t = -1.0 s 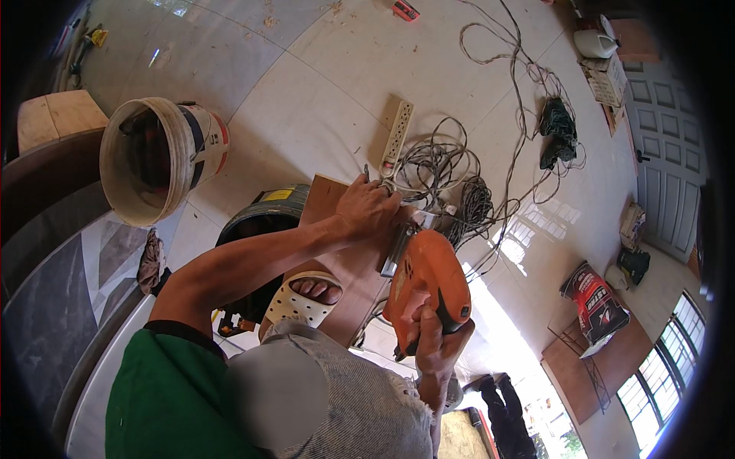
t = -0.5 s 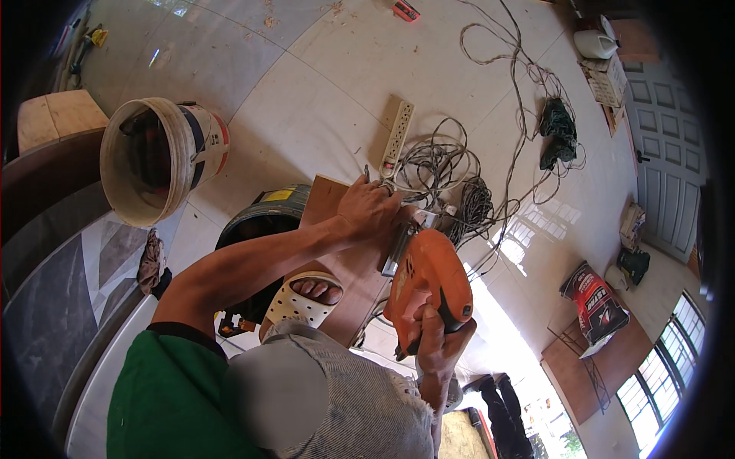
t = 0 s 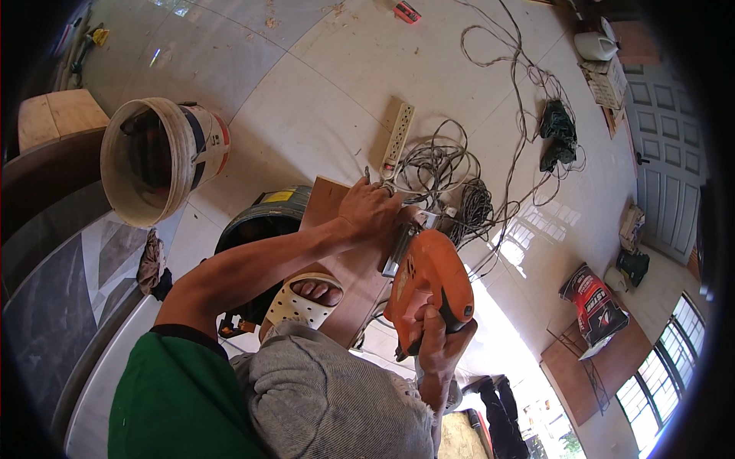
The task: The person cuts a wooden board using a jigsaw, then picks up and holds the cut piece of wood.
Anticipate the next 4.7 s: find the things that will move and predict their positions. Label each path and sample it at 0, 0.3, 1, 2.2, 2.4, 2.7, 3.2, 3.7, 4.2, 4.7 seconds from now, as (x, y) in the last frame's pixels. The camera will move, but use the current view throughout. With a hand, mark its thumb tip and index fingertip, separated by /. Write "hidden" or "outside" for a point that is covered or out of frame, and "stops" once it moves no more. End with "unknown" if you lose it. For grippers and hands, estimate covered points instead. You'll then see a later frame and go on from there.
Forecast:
orange jigsaw: (427, 287) (427, 287) (422, 290) (414, 295) (416, 293) (413, 296) (456, 294) (512, 355) (501, 322) (467, 320)
wide wooden board: (351, 263) (352, 263) (351, 262) (349, 263) (350, 263) (349, 263) (346, 258) (329, 260) (325, 266) (317, 264)
thin wooden offcut strip: hidden hidden hidden hidden hidden hidden (416, 194) (388, 220) stops
left hand: (410, 213)/(387, 207) (410, 212)/(389, 207) (410, 212)/(384, 208) (409, 213)/(383, 211) (409, 213)/(383, 211) (411, 213)/(384, 211) (404, 197)/(383, 204) (374, 223)/(383, 183) (294, 242)/(262, 201) (323, 267)/(272, 212)
right hand: (429, 309)/(428, 308) (430, 308)/(428, 304) (427, 308)/(428, 296) (425, 310)/(422, 304) (424, 310)/(424, 303) (424, 309)/(423, 301) (486, 311)/(482, 301) (513, 357)/(508, 351) (480, 317)/(481, 320) (448, 307)/(459, 310)

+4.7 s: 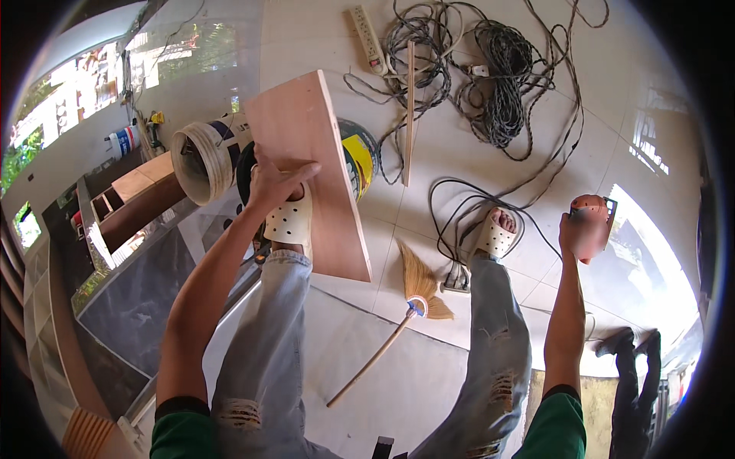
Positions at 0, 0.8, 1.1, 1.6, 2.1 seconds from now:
orange jigsaw: (590, 225) (560, 219) stops
wide wooden board: (312, 172) (306, 184) (378, 138) (539, 330) (432, 342)
left hand: (311, 170)/(258, 145) (284, 153)/(273, 155) (377, 181)/(357, 184) (440, 379)/(447, 363) (344, 418)/(342, 370)
right hand: (566, 215)/(584, 218) (567, 256)/(574, 252) (594, 320)/(597, 323) (587, 278)/(561, 281) (479, 319)/(478, 324)

